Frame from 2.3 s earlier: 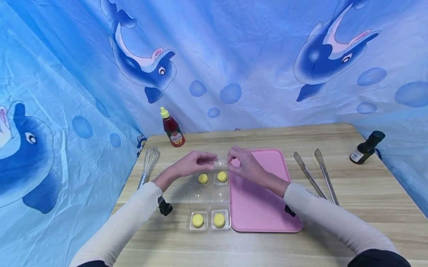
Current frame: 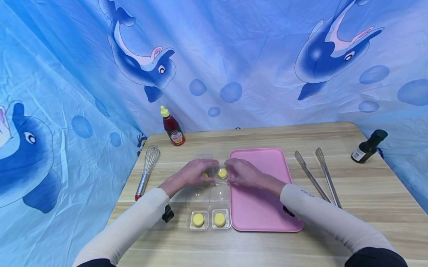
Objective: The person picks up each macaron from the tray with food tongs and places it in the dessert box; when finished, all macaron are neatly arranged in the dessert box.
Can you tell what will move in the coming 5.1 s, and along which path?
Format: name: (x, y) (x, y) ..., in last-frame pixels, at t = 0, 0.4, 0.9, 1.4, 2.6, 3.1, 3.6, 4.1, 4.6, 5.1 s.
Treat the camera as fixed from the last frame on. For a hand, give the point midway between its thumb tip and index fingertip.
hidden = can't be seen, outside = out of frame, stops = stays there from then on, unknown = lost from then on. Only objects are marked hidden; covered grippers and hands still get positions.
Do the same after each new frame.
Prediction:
left hand: (213, 173) (213, 174) (213, 174) (204, 159) (192, 156) (193, 152) (195, 151) (194, 152) (195, 155) (194, 160)
right hand: (223, 174) (223, 175) (223, 175) (222, 162) (206, 158) (205, 151) (209, 150) (209, 153) (210, 156) (202, 161)

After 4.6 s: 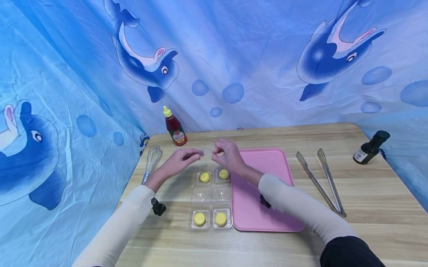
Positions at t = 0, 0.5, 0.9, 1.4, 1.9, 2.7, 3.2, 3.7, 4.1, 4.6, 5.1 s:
clear plastic dome lid: (207, 155) (204, 161) (204, 166) (204, 175) stops
left hand: (197, 155) (196, 160) (195, 166) (193, 173) (194, 175) (194, 176) (194, 176) (194, 176) (194, 174) (202, 183) (208, 193)
right hand: (212, 156) (204, 161) (202, 166) (201, 174) (202, 176) (202, 176) (202, 176) (208, 172) (216, 173) (225, 178) (229, 193)

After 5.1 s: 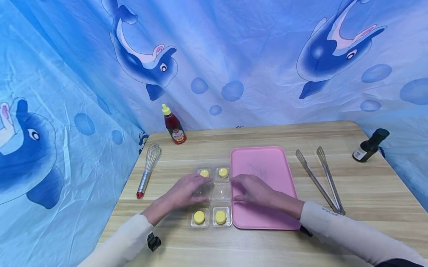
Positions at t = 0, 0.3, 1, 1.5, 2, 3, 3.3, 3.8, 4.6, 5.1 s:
clear plastic dome lid: (221, 191) (221, 191) (222, 190) (222, 187) (220, 183) (223, 183) (224, 185) (220, 192) (221, 214) (221, 215)
left hand: (207, 192) (208, 192) (209, 192) (210, 185) (210, 183) (210, 186) (210, 187) (209, 194) (212, 216) (213, 219)
right hand: (228, 192) (226, 193) (227, 192) (227, 185) (227, 178) (230, 187) (229, 189) (220, 193) (222, 216) (222, 218)

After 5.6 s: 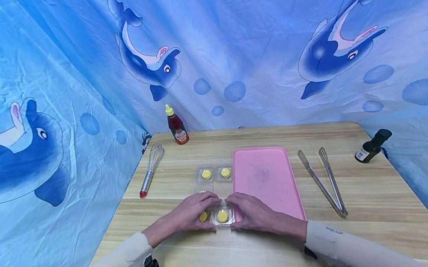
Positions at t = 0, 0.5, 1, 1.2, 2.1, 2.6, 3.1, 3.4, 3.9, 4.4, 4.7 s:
left hand: (215, 218) (214, 217) (214, 217) (215, 217) (215, 218) (215, 218) (214, 213) (198, 188) (185, 188) stops
right hand: (224, 217) (224, 217) (223, 217) (223, 218) (223, 218) (223, 219) (222, 209) (216, 197) (208, 192) (203, 194) (203, 192)

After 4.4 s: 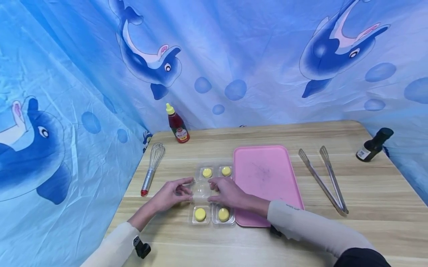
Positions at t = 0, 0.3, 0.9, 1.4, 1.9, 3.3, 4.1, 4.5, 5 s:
clear plastic dome lid: (201, 191) (201, 189) (204, 185) (207, 182) (210, 179) (203, 188) (201, 211) stops
left hand: (188, 190) (188, 189) (192, 183) (197, 182) (200, 181) (195, 189) (192, 212) (191, 215) (190, 216)
right hand: (204, 192) (204, 190) (206, 184) (211, 176) (214, 177) (203, 188) (200, 212) (199, 215) (198, 217)

